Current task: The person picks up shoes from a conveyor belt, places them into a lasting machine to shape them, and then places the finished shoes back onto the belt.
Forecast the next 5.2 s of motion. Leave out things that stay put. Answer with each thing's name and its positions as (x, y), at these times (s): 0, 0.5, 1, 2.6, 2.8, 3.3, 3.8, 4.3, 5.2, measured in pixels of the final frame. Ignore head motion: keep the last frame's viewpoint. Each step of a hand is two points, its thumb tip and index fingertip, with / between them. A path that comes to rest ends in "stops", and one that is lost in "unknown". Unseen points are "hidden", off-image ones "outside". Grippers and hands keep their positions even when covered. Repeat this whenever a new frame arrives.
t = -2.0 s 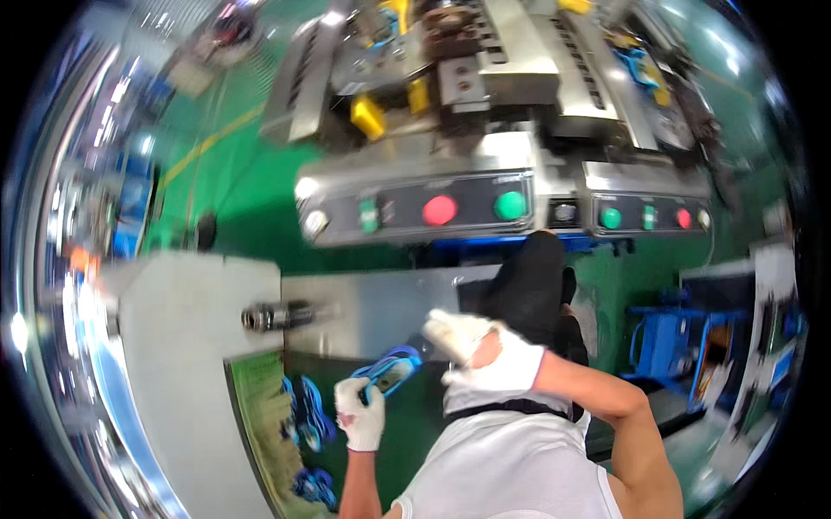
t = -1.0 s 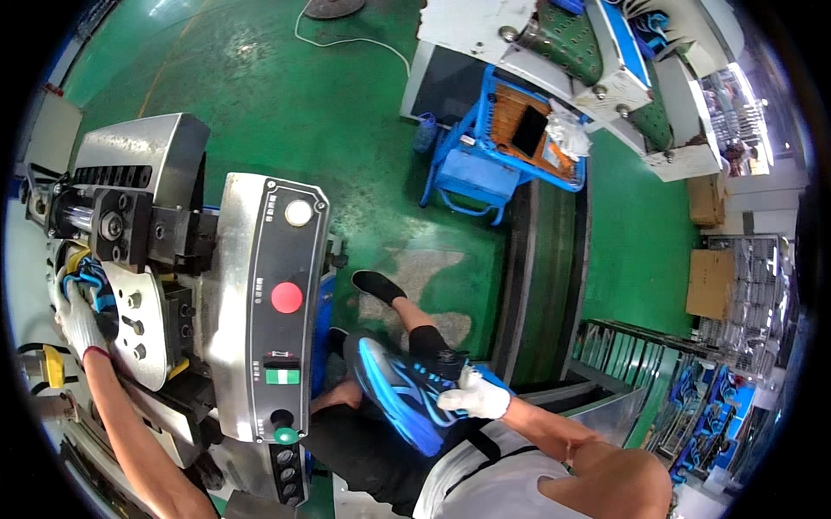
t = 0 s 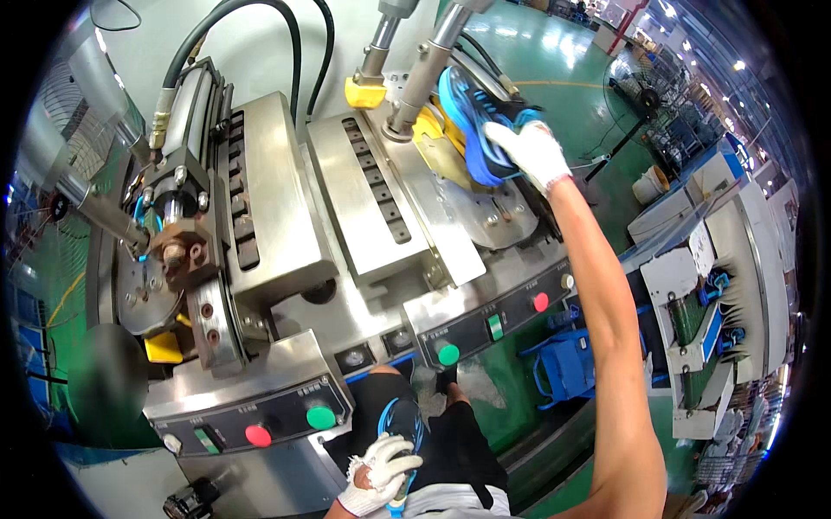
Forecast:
blue and black sneaker: (478, 126) (447, 141) (477, 98) stops
blue and black sneaker: (399, 444) (407, 421) (417, 464) hidden hidden hidden hidden hidden hidden
blue and black sneaker: outside outside outside outside outside outside outside (463, 458) (266, 359)
blue and black sneaker: (143, 223) (143, 223) (143, 223) (143, 223) (143, 223) (143, 223) (143, 223) (201, 246) (236, 503)
left hand: (406, 477)/(421, 463) (402, 472)/(418, 464) (407, 462)/(417, 452) (381, 476)/(378, 465) (275, 515)/(272, 510) outside outside/(284, 494) (210, 230)/(182, 206) (260, 509)/(230, 500)
right hand: (490, 140)/(519, 144) (436, 140)/(456, 141) (399, 364)/(420, 300) (666, 362)/(678, 355) (598, 391)/(611, 377) (522, 388)/(524, 366) (357, 471)/(345, 466) (462, 437)/(449, 431) (314, 376)/(305, 353)

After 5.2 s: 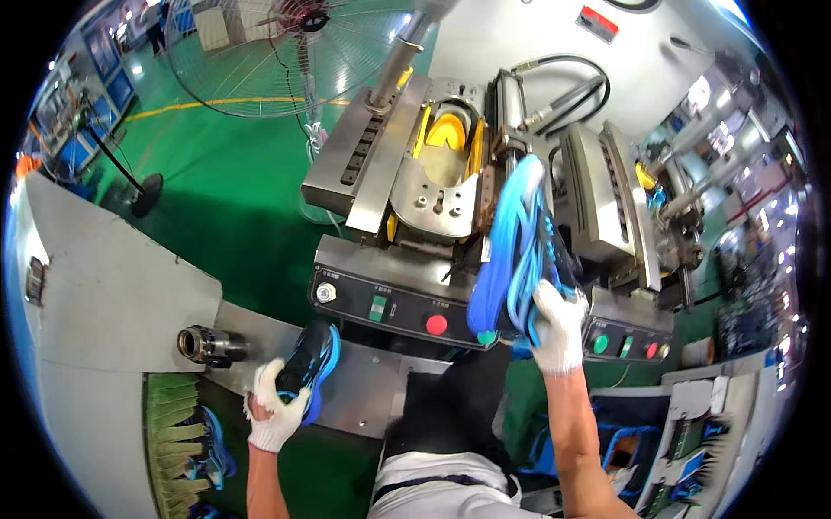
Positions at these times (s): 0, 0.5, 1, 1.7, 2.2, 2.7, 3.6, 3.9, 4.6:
blue and black sneaker: (522, 257) (467, 150) (454, 137) stops
blue and black sneaker: (309, 370) (298, 380) (292, 375) (458, 413) (666, 447) (686, 447) hidden hidden hidden
blue and black sneaker: hidden hidden hidden hidden hidden hidden outside outside (428, 425)
left hand: (303, 392)/(280, 366) (307, 411)/(290, 388) (300, 394)/(279, 376) (447, 399)/(451, 388) (600, 503)/(627, 493) (568, 463)/(583, 453) outside outside (406, 434)/(403, 423)
right hand: (541, 287)/(538, 271) (452, 143)/(464, 143) (415, 268)/(433, 202) (449, 461)/(477, 407) (639, 465)/(663, 458) (685, 426)/(690, 431) (558, 375)/(567, 357) (543, 370)/(550, 349) (426, 428)/(424, 405)

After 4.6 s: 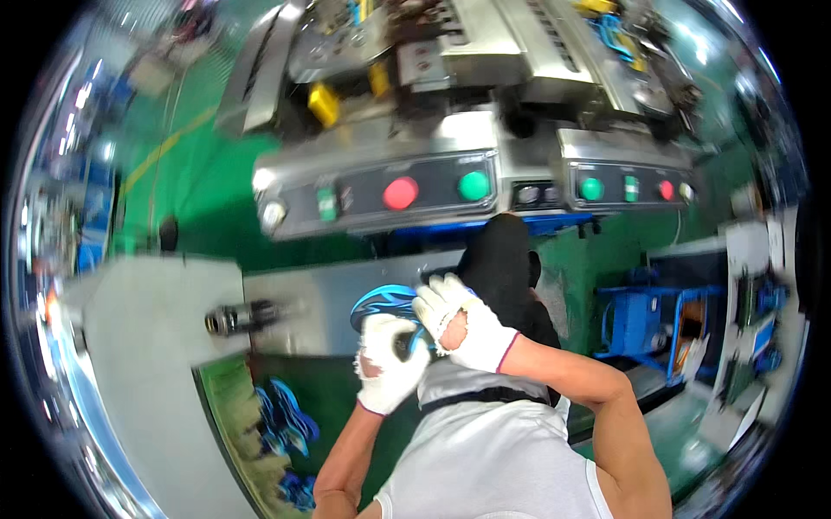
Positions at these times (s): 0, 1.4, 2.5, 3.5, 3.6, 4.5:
blue and black sneaker: (613, 36) (656, 47) (481, 287) (579, 296) (608, 318) hidden
blue and black sneaker: (393, 318) (639, 271) (623, 61) (573, 15) stops
left hand: (417, 342)/(407, 329) (629, 13)/outside (482, 304)/(499, 282) (598, 328)/(619, 312) (619, 357)/(646, 348) (424, 336)/(421, 325)
right hand: (436, 330)/(426, 303) (614, 315)/(615, 324) (599, 55)/(609, 44) (543, 358)/(600, 318) (556, 358)/(614, 332) (701, 368)/(703, 374)

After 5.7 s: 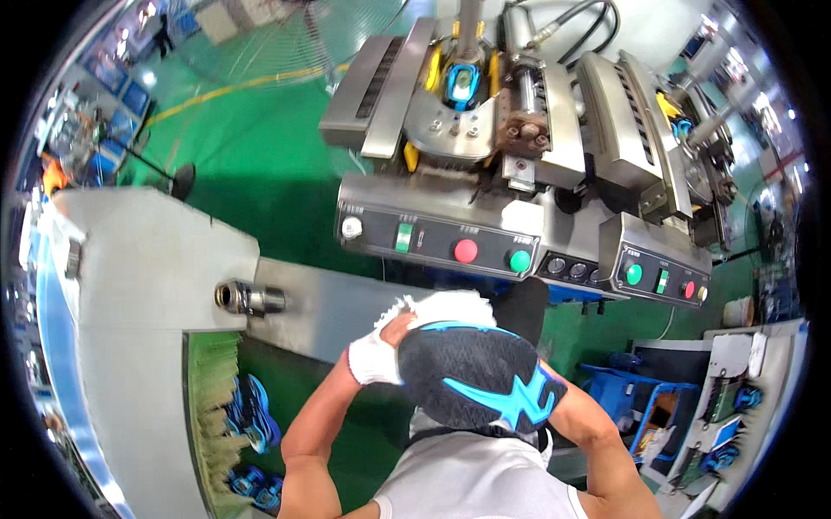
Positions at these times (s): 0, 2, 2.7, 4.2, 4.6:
blue and black sneaker: (461, 86) (335, 332) (347, 328) hidden hidden
blue and black sneaker: (478, 376) (480, 88) (465, 64) stops
left hand: (443, 352)/(457, 307) (356, 348)/(343, 331) (352, 336)/(349, 324) (467, 354)/(448, 367) (303, 438)/(295, 444)
right hand: (474, 339)/(459, 337) (478, 89)/(479, 89) (496, 286)/(499, 242) unknown

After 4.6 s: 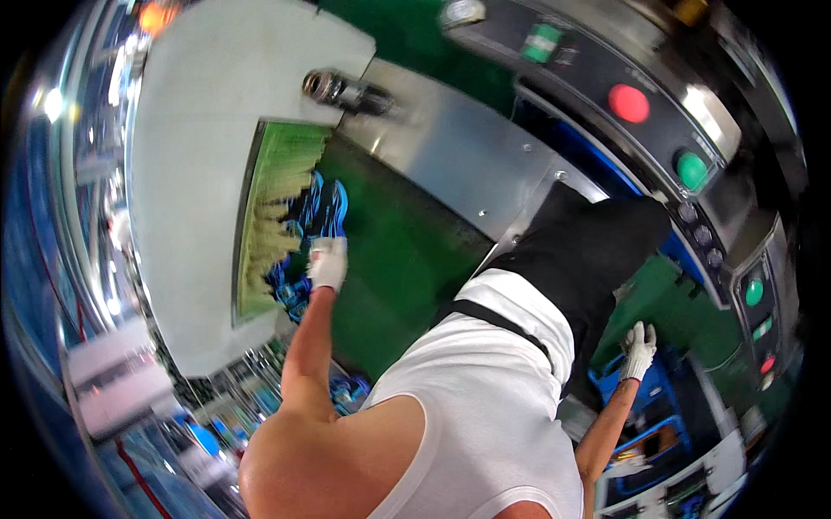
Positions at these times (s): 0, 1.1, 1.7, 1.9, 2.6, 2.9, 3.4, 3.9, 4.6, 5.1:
blue and black sneaker: hidden hidden hidden hidden hidden (787, 321) (660, 249) (650, 266) (670, 413) outside
blue and black sneaker: (297, 298) (377, 250) (698, 390) (686, 394) (692, 374) hidden hidden hidden hidden hidden
left hand: (343, 244)/(333, 247) (386, 252)/(377, 246) unknown
right hand: (642, 327)/(649, 327) (606, 279)/(626, 247) (651, 378)/(669, 354) (638, 390)/(639, 382) (646, 386)/(645, 381) (781, 368)/(777, 362) unknown

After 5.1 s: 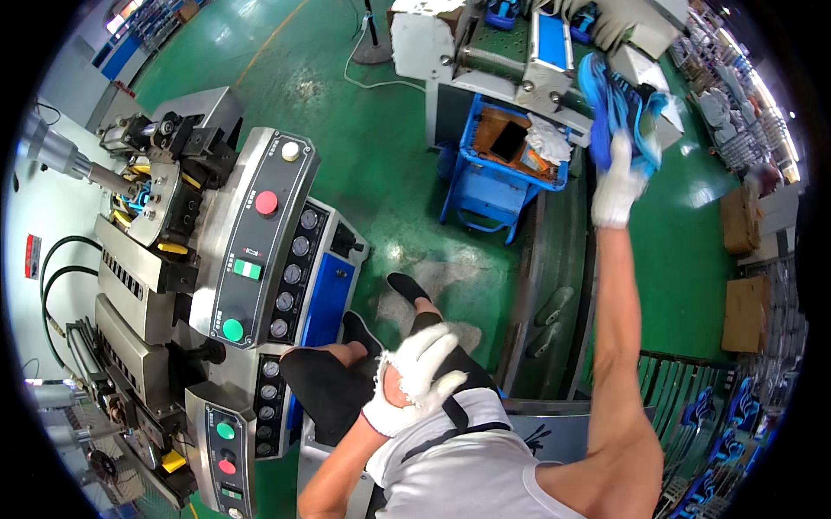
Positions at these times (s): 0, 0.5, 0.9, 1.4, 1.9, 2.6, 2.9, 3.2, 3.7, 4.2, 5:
blue and black sneaker: (106, 420) (106, 420) (106, 420) (106, 420) (106, 420) (141, 405) (145, 484) outside (317, 515) (310, 516) (281, 465)
blue and black sneaker: hidden outside outside (383, 518) (273, 448) (291, 381) (286, 369) (154, 436) (155, 367) (139, 422) (139, 422)
left hand: (457, 379)/(451, 341) (358, 433)/(349, 429) outside (409, 507)/(410, 514) (221, 477)/(185, 467) (130, 390)/(119, 400) (172, 491)/(155, 497) outside (368, 493)/(348, 505) (353, 492)/(333, 505) (254, 425)/(289, 429)
right hand: (620, 136)/(630, 136) (564, 117)/(576, 109) (439, 257)/(441, 233) (318, 365)/(311, 345) (277, 422)/(283, 424) (343, 364)/(329, 344) (335, 361)/(326, 335) (161, 422)/(158, 412) (146, 375)/(144, 363) (219, 470)/(182, 448) (345, 465)/(315, 420)

